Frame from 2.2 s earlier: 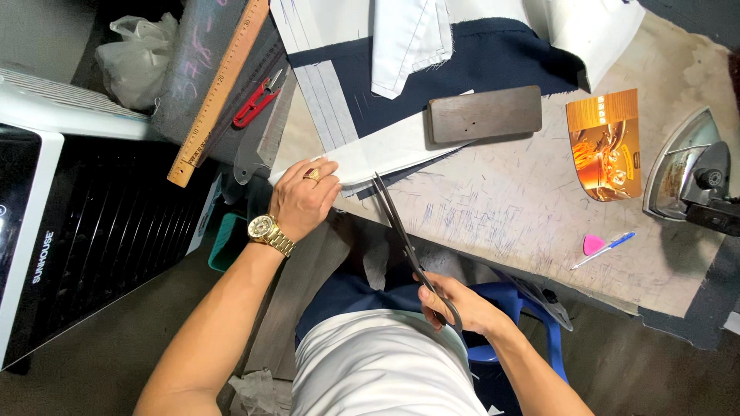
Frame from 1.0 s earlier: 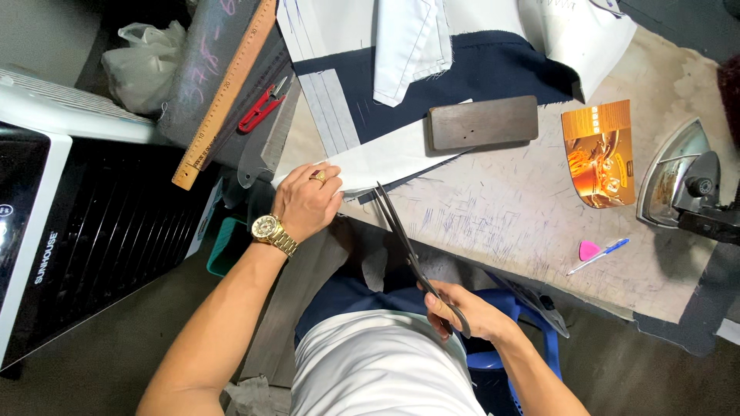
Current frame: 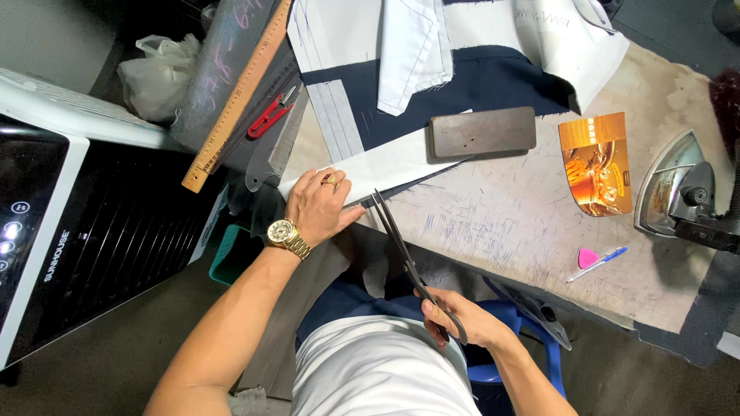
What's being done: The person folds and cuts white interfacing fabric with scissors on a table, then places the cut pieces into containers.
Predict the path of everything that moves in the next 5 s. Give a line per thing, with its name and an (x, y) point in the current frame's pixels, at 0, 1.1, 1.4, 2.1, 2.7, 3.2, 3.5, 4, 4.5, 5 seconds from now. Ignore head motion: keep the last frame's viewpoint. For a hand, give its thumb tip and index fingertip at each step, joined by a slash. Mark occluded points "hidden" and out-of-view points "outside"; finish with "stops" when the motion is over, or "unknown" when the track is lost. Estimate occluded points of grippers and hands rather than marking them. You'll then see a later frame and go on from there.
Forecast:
large black tailor scissors: (412, 268) (407, 268) (404, 268) (412, 266) (424, 276) (407, 265) (405, 255) (400, 248) (399, 245) (460, 267)
left hand: (363, 207)/(343, 191) (350, 193)/(342, 190) (362, 210)/(343, 192) (344, 184)/(342, 186) (341, 182)/(341, 183) (342, 182)/(340, 183) (345, 189)/(343, 187) (355, 199)/(343, 191) (345, 197)/(345, 191) (323, 199)/(328, 194)
right hand: (421, 304)/(421, 315) (420, 303)/(414, 313) (419, 307)/(409, 309) (427, 303)/(417, 309) (443, 310)/(430, 311) (427, 306)/(417, 309) (418, 290)/(419, 310) (405, 286)/(403, 294) (400, 286)/(399, 281) (459, 308)/(457, 306)

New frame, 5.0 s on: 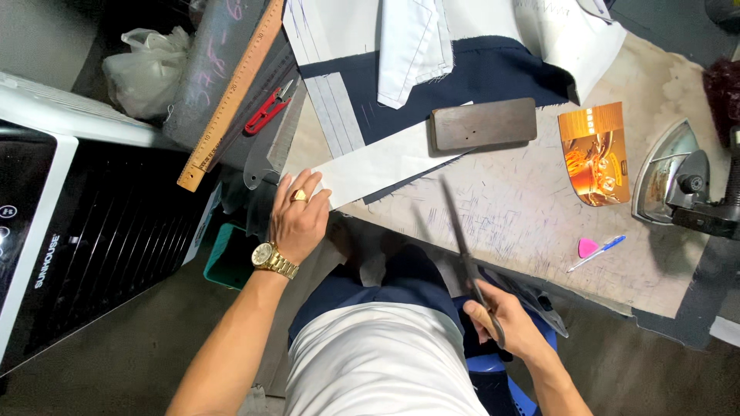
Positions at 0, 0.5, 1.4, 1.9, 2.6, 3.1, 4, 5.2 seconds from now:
large black tailor scissors: (468, 263) (549, 185) (545, 176) (545, 176) (545, 176) (545, 176) (545, 176) (547, 182)
long white interfacing strip: (387, 161) (375, 167) (479, 162) (493, 158) (493, 158) (488, 159) (371, 170) (382, 165)
left hand: (324, 197)/(329, 192) (297, 207)/(275, 207) (390, 213)/(396, 210) (344, 189)/(348, 180) (335, 184)/(340, 178) (366, 209)/(373, 205) (296, 201)/(273, 192) (335, 187)/(323, 164)
right hand: (464, 303)/(461, 301) (517, 220)/(530, 227) (528, 164)/(556, 146) (418, 175)/(417, 165) (450, 165)/(453, 157) (540, 161)/(565, 149) (410, 193)/(406, 178) (520, 221)/(541, 206)

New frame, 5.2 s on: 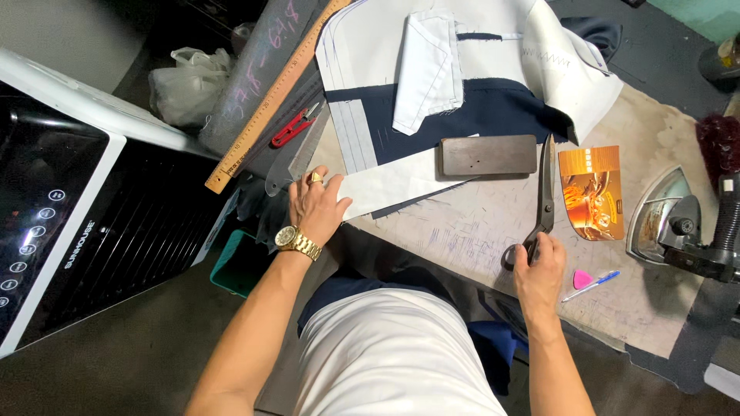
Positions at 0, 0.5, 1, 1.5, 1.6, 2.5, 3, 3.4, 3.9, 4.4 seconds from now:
large black tailor scissors: (545, 210) (545, 211) (547, 213) (541, 244) (530, 249) (437, 268) (423, 255) (416, 253) (414, 253) (406, 253)
left hand: (348, 199)/(339, 177) (345, 192)/(330, 191) (343, 192)/(331, 198) (341, 192)/(330, 199) (340, 192)/(330, 198) (339, 191)/(329, 196) (339, 190)/(328, 196) (338, 190)/(327, 196) (337, 190)/(334, 177) (340, 202)/(346, 194)
right hand: (519, 246)/(539, 234) (515, 253)/(537, 236) (520, 257)/(538, 237) (518, 261)/(520, 283) (506, 276)/(504, 283) (438, 296)/(445, 319) (421, 294)/(415, 298) (417, 294)/(410, 296) (414, 296)/(411, 291) (406, 296)/(405, 291)

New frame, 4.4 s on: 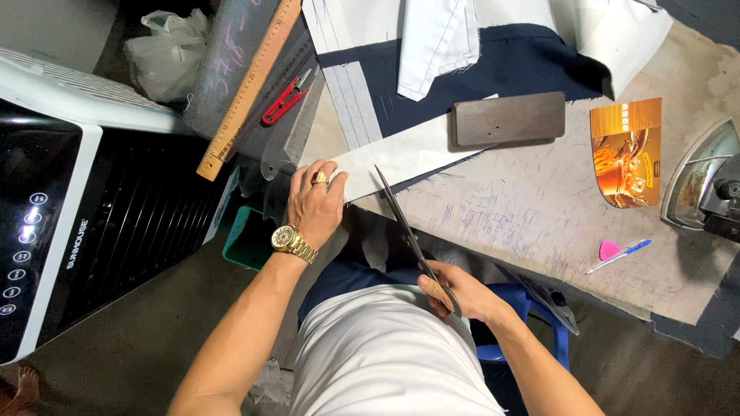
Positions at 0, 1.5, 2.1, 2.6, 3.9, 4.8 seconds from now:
large black tailor scissors: (414, 243) (414, 245) (436, 249) (436, 251) (408, 219) (409, 219)
long white interfacing strip: (402, 155) (401, 153) (406, 152) (406, 148) (415, 148) (418, 145)
left hand: (340, 184)/(346, 175) (339, 182)/(343, 175) (364, 190)/(346, 172) (351, 181)/(341, 178) (345, 184)/(341, 173) (344, 181)/(342, 172)
right hand: (417, 281)/(415, 273) (416, 281)/(414, 289) (441, 284)/(443, 297) (444, 285)/(449, 302) (407, 257)/(408, 249) (406, 258)/(408, 259)

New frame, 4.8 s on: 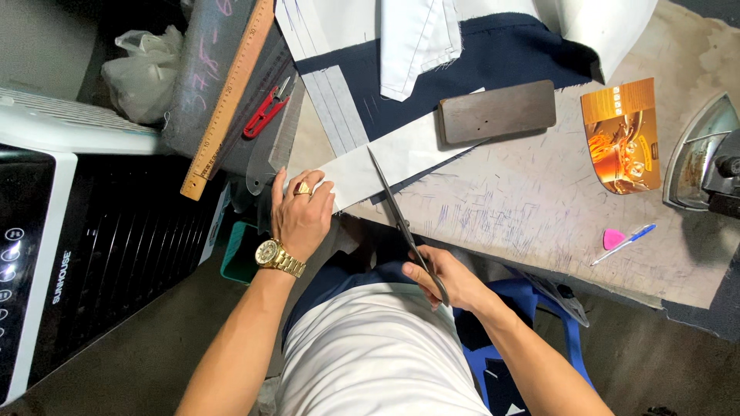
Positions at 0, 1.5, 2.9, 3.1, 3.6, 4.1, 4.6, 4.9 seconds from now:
large black tailor scissors: (405, 226) (584, 167) (570, 187) (572, 182) (595, 192) (580, 138) (571, 158) (615, 138)
long white interfacing strip: (407, 150) (443, 134) (443, 134) (443, 134) (443, 134) (443, 134) (448, 131) (447, 130)
small white interfacing piece: (347, 179) outside outside outside hidden hidden hidden hidden
brown rectangular weight block: (497, 112) (497, 112) (497, 112) (519, 109) (404, 130) (378, 152) (315, 141) (315, 141)
left hand: (334, 193)/(331, 184) outside outside (492, 138)/(512, 100) (424, 156)/(413, 121) (400, 175)/(378, 146) (425, 159)/(431, 153) (464, 150)/(477, 141)
right hand: (404, 267)/(407, 268) (537, 202)/(561, 196) (537, 225)/(548, 219) (543, 221)/(556, 213) (588, 233)/(583, 236) (604, 178)/(608, 181) (590, 198)/(582, 189) (646, 169)/(648, 174)

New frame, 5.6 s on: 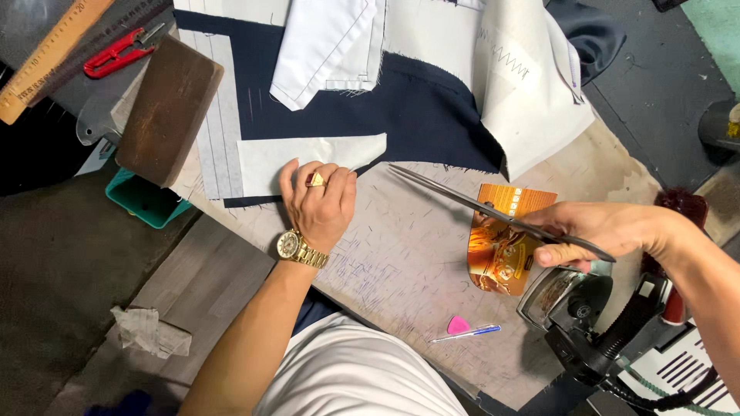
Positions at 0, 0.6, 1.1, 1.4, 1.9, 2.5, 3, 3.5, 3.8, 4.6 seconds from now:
large black tailor scissors: (503, 216) (506, 205) (494, 192) (490, 174) (476, 158) (483, 185) (436, 275) (392, 285) (381, 285) (342, 260)
left hand: (350, 166)/(347, 174) (352, 166)/(348, 176) (349, 171)/(351, 182) (345, 173)/(349, 183) (347, 171)/(348, 180) (344, 176)/(349, 173) (347, 172)/(349, 171) (352, 190)/(349, 177) (343, 179)/(345, 178) (340, 182)/(344, 181)
right hand: (537, 260)/(506, 250) (544, 248)/(531, 249) (532, 232)/(501, 224) (530, 218)/(511, 213) (516, 194)/(507, 195) (528, 228)/(499, 218) (442, 327)/(436, 329) (389, 331)/(389, 346) (374, 331)/(371, 342) (313, 298)/(318, 288)

